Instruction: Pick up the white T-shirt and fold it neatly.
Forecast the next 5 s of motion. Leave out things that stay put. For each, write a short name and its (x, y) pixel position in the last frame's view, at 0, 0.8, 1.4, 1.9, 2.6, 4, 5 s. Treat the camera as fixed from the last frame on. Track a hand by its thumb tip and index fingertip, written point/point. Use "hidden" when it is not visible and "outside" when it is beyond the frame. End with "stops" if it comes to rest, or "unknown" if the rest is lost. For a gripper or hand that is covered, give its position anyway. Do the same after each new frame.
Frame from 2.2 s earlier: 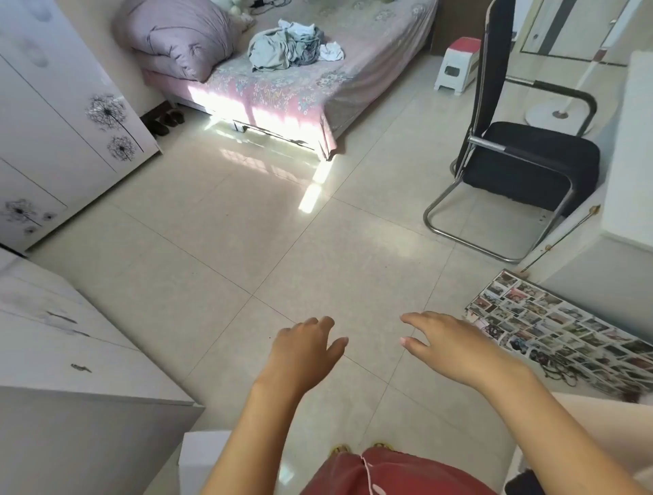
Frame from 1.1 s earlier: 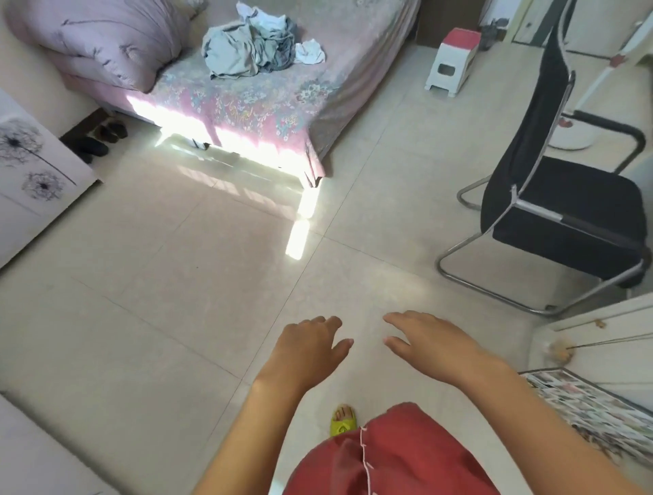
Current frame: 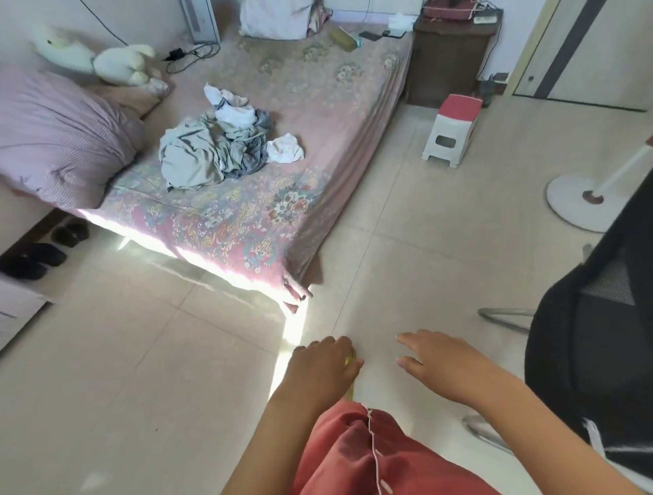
white V-neck T-shirt: (285, 149) (285, 149) (285, 149) (285, 149) (285, 149) (283, 124) outside
left hand: (362, 351)/(351, 339) (366, 131)/(359, 135) (381, 63)/(373, 72) (348, 33)/(341, 42) (317, 44)/(313, 53) (307, 128)/(297, 122) outside
right hand: (395, 350)/(395, 334) (386, 127)/(385, 131) (394, 57)/(390, 62) (364, 26)/(361, 32) (326, 25)/(318, 32) (307, 111)/(295, 116) outside

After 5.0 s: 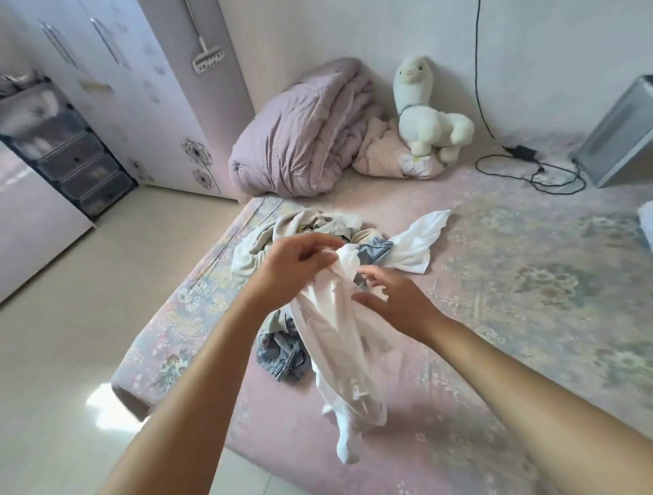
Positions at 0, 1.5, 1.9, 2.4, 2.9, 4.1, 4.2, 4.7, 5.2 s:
white V-neck T-shirt: (342, 342) (472, 216) (583, 169) outside outside outside outside outside outside
left hand: (334, 256)/(347, 247) (376, 231)/(388, 179) (426, 240)/(416, 162) (510, 256)/(518, 203) (470, 146)/(439, 142) outside outside outside outside
right hand: (351, 294)/(351, 271) outside outside unknown

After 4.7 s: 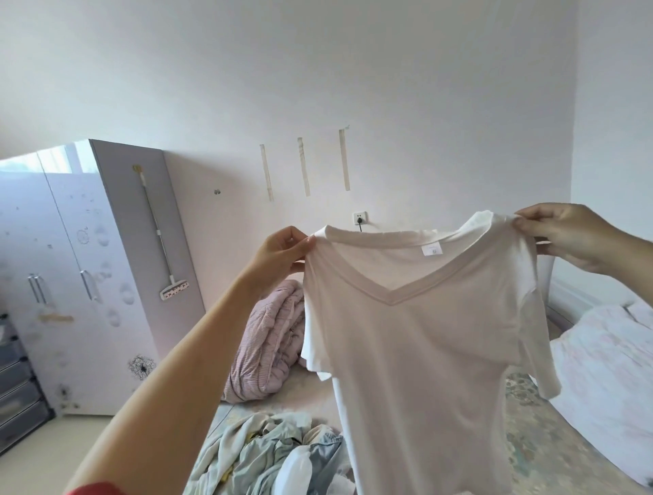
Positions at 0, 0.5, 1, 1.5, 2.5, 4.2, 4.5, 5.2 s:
white V-neck T-shirt: (418, 367) (428, 355) (409, 350) (402, 352) (445, 435) outside outside outside
left hand: (312, 240)/(307, 248) (326, 236)/(316, 246) (315, 267)/(307, 262) (323, 223)/(333, 242) (331, 300)/(325, 313) (375, 491)/outside (393, 476)/(385, 479) (391, 494)/outside
right hand: (512, 222)/(506, 223) (507, 196)/(507, 197) (514, 192)/(513, 196) (510, 198)/(509, 210) (527, 290)/(531, 300) unknown

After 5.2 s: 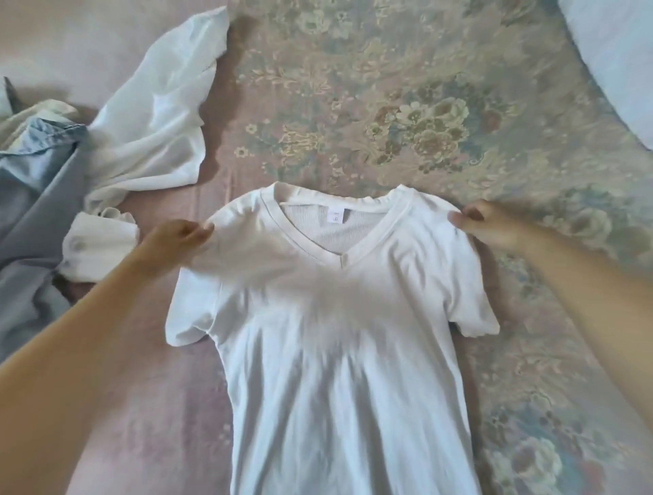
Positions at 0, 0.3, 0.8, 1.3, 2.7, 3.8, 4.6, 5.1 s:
white V-neck T-shirt: (342, 357) (341, 358) (342, 359) (340, 363) (341, 369) (331, 362) (347, 391) (352, 430)
left hand: (218, 234)/(191, 255) (190, 242)/(177, 260) (191, 283)/(174, 309) (198, 277)/(189, 292) (244, 302)/(247, 283) (133, 272)/(144, 282) outside outside
right hand: (446, 221)/(461, 231) (456, 241)/(462, 239) (461, 276)/(470, 282) (498, 279)/(489, 272) (320, 283)/(319, 290) (177, 353)/(176, 323) outside outside

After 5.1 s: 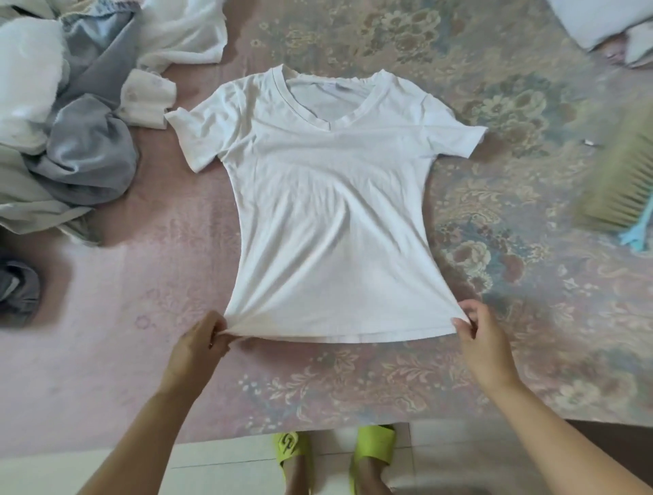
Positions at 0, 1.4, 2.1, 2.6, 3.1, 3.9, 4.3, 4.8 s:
white V-neck T-shirt: (335, 214) (333, 232) (333, 232) (330, 216) (346, 190) (358, 194) (355, 198) (345, 203)
left hand: (229, 338)/(222, 339) (200, 382)/(228, 327) (316, 256)/(312, 225) (409, 192)/(400, 168) (439, 147)/(419, 119) (454, 152)/(452, 139) (463, 152)/(443, 133) (461, 176)/(452, 145)
right hand: (456, 318)/(456, 307) (471, 357)/(465, 344) (364, 256)/(367, 224) (460, 127)/(461, 120) (444, 110)/(448, 109) (474, 139)/(467, 129) (470, 135)/(480, 136) (493, 135)/(475, 122)

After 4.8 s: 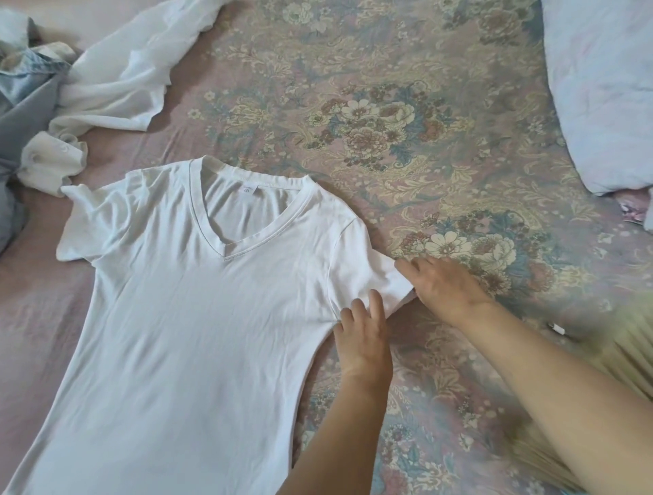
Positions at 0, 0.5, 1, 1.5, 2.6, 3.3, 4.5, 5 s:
white V-neck T-shirt: (194, 347) (198, 350) (228, 330) (198, 337) (195, 343) (181, 352) (170, 369) (173, 357)
left hand: (367, 334)/(367, 289) (329, 227)/(319, 216) (311, 175)/(313, 165) (389, 323)/(375, 279) (235, 264)/(234, 248) (236, 465)/(237, 464) (115, 489)/(116, 454) (34, 333)/(44, 323)
right hand: (428, 285)/(408, 264) (440, 297)/(413, 279) (450, 275)/(427, 271) (445, 273)/(423, 269) (320, 203)/(333, 195) outside outside (55, 453)/(104, 412)

